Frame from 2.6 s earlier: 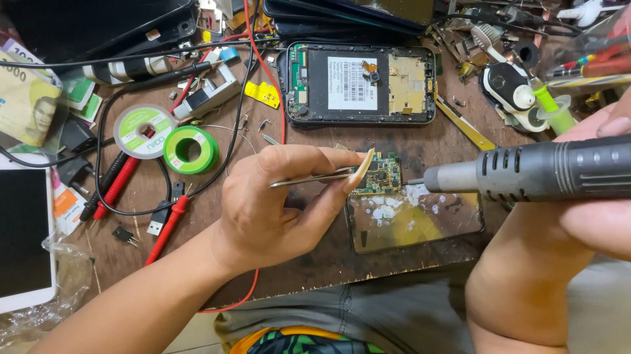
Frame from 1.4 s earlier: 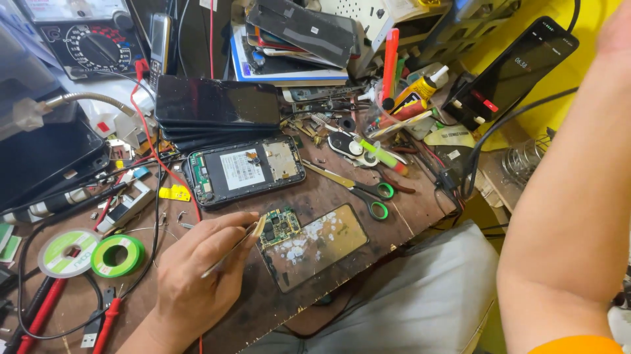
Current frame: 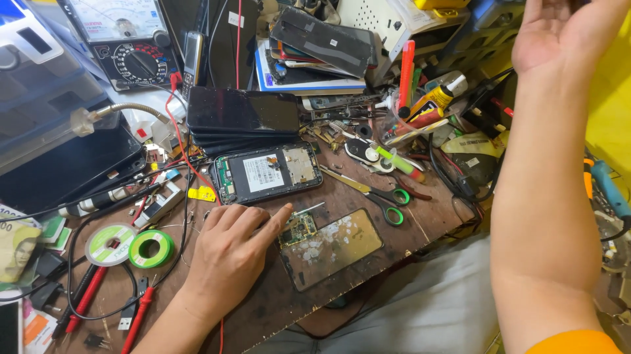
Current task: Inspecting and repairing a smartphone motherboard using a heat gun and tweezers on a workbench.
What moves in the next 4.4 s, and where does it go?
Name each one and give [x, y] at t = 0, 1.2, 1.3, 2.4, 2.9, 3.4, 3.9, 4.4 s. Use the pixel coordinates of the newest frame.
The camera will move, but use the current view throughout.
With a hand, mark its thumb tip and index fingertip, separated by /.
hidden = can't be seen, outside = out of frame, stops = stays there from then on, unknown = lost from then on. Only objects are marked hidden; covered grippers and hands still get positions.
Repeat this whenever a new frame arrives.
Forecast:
metal tweezers: [294, 214] [304, 211] [305, 210] [301, 211] [253, 223] [215, 223] stops
left hand: [264, 221]/[289, 207] [280, 214]/[295, 211] [286, 216]/[296, 211] [270, 211]/[285, 209] [256, 215]/[253, 212] [242, 213]/[235, 206] [239, 217]/[231, 212] [243, 214]/[242, 206]
right hand: outside [311, 207]/[300, 206] [316, 206]/[306, 204] [321, 210]/[317, 202] [453, 142]/[456, 135] [386, 155]/[390, 151] [360, 176]/[368, 166] [358, 188]/[366, 177]

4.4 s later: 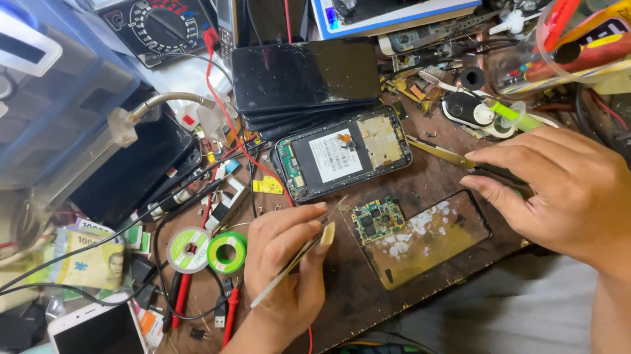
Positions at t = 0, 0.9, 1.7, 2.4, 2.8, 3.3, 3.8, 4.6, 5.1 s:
metal tweezers: [291, 264] [401, 237] [396, 223] [400, 226] [402, 219] [406, 217] [397, 217] [396, 215] [400, 211]
white smartphone: [97, 336] [97, 336] [81, 333] [114, 338] [129, 328] [116, 302] [101, 272] [105, 296] [105, 296]
left hand: [318, 242]/[316, 231] [374, 233]/[390, 221] [156, 306]/[131, 301] [138, 301]/[105, 301] [150, 306]/[119, 291] [129, 259]/[115, 252] [107, 250]/[90, 242] outside/[16, 329] [402, 343]/[381, 335]
right hand: [462, 178]/[476, 162] [436, 248]/[446, 209] [445, 210]/[435, 216] [453, 215]/[433, 219] [447, 205]/[435, 214] [452, 207]/[437, 210] [456, 207]/[431, 211] [439, 207]/[428, 211] [438, 205]/[429, 205]

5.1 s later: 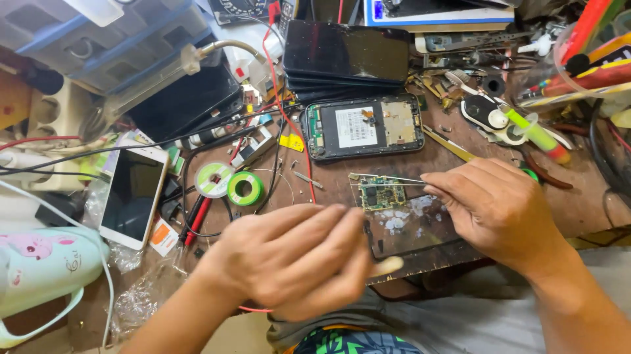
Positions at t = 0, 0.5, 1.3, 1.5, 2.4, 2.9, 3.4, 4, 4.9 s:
metal tweezers: [399, 181] [434, 178] [349, 185] [296, 138] [316, 178] [327, 183] [325, 180] [324, 178] [332, 181]
left hand: [373, 254]/[357, 246] [420, 180]/[426, 171] [376, 170]/[360, 161] [348, 144]/[318, 131] [343, 176]/[319, 166] [351, 183]/[334, 173] [348, 180]/[333, 172] [346, 178]/[330, 167] [351, 181]/[341, 173]
right hand: [434, 182]/[427, 179] [454, 183]/[444, 177] [578, 158]/[567, 134] [608, 130]/[584, 110] [405, 201]/[419, 160] [403, 205]/[421, 167] [400, 204]/[415, 171] [400, 203]/[415, 173] [395, 208]/[406, 176]

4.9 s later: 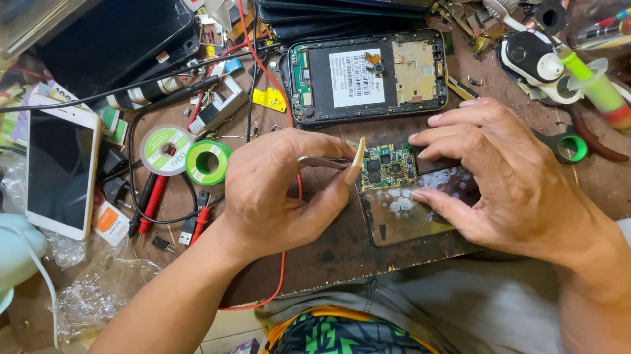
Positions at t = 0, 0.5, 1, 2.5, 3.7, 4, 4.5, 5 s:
metal tweezers: [327, 163] [322, 160] [329, 161] [326, 161] [318, 153] [256, 127] [264, 134] [279, 137]
small green motherboard: [388, 167] [388, 167] [388, 167] [386, 167] [385, 170] [394, 170] [409, 166] [382, 168]
left hand: [354, 163]/[340, 153] [350, 159]/[335, 149] [352, 160]/[340, 153] [353, 161]/[340, 150] [346, 153]/[328, 144] [306, 130]/[261, 123] [308, 137]/[262, 127] [313, 144]/[281, 128]
right hand: [409, 192]/[427, 153] [427, 183]/[459, 143] [410, 185]/[425, 155] [411, 182]/[424, 155] [409, 189]/[426, 163] [416, 195]/[440, 161] [395, 197]/[420, 159] [377, 201]/[397, 156]

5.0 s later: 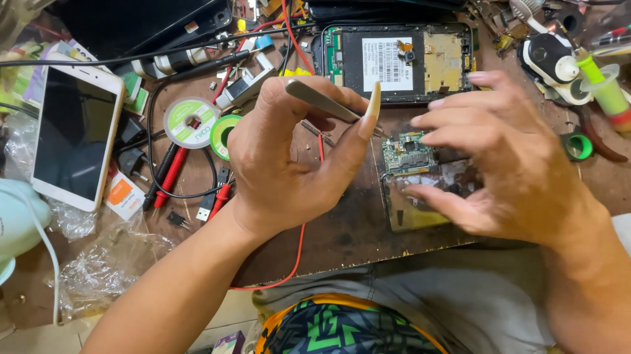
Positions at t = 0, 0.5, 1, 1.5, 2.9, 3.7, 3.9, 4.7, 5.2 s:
metal tweezers: [333, 107] [362, 133] [350, 126] [354, 132] [349, 125] [350, 128] [349, 128] [356, 128] [358, 127]
left hand: [366, 117]/[339, 97] [388, 133]/[379, 123] [373, 131]/[350, 106] [379, 133]/[363, 117] [376, 131]/[357, 110] [380, 130]/[363, 118] [379, 132]/[362, 118] [384, 133]/[368, 120] [384, 133]/[370, 122]
right hand: [405, 185]/[436, 138] [468, 169]/[510, 130] [474, 159]/[512, 134] [473, 154]/[504, 134] [488, 139]/[505, 135] [454, 170]/[471, 140] [451, 172]/[466, 143] [444, 169]/[462, 134] [442, 168]/[459, 133]

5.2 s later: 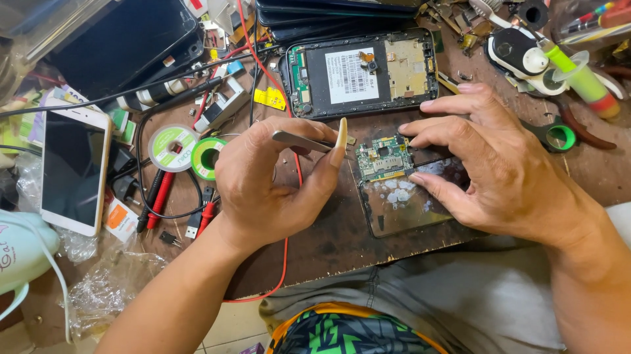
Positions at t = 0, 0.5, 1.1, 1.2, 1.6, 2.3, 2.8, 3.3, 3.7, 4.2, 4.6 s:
small green motherboard: [384, 158] [384, 162] [384, 163] [384, 163] [384, 164] [383, 163] [384, 164] [385, 164] [386, 164] [417, 161] [420, 159]
left hand: [335, 145]/[317, 137] [336, 146]/[319, 137] [336, 146]/[319, 137] [337, 146]/[319, 137] [337, 146]/[319, 137] [336, 147]/[319, 139] [336, 147]/[321, 137] [336, 147]/[320, 137] [336, 146]/[320, 137] [323, 140]/[308, 134] [322, 140]/[304, 141]
right hand: [409, 172]/[417, 137] [407, 178]/[416, 145] [406, 181]/[418, 147] [406, 181]/[418, 147] [407, 181]/[419, 147] [406, 181]/[419, 147] [407, 181]/[420, 147] [407, 183]/[423, 148] [407, 183]/[425, 149] [437, 193]/[460, 135] [434, 186]/[468, 122]

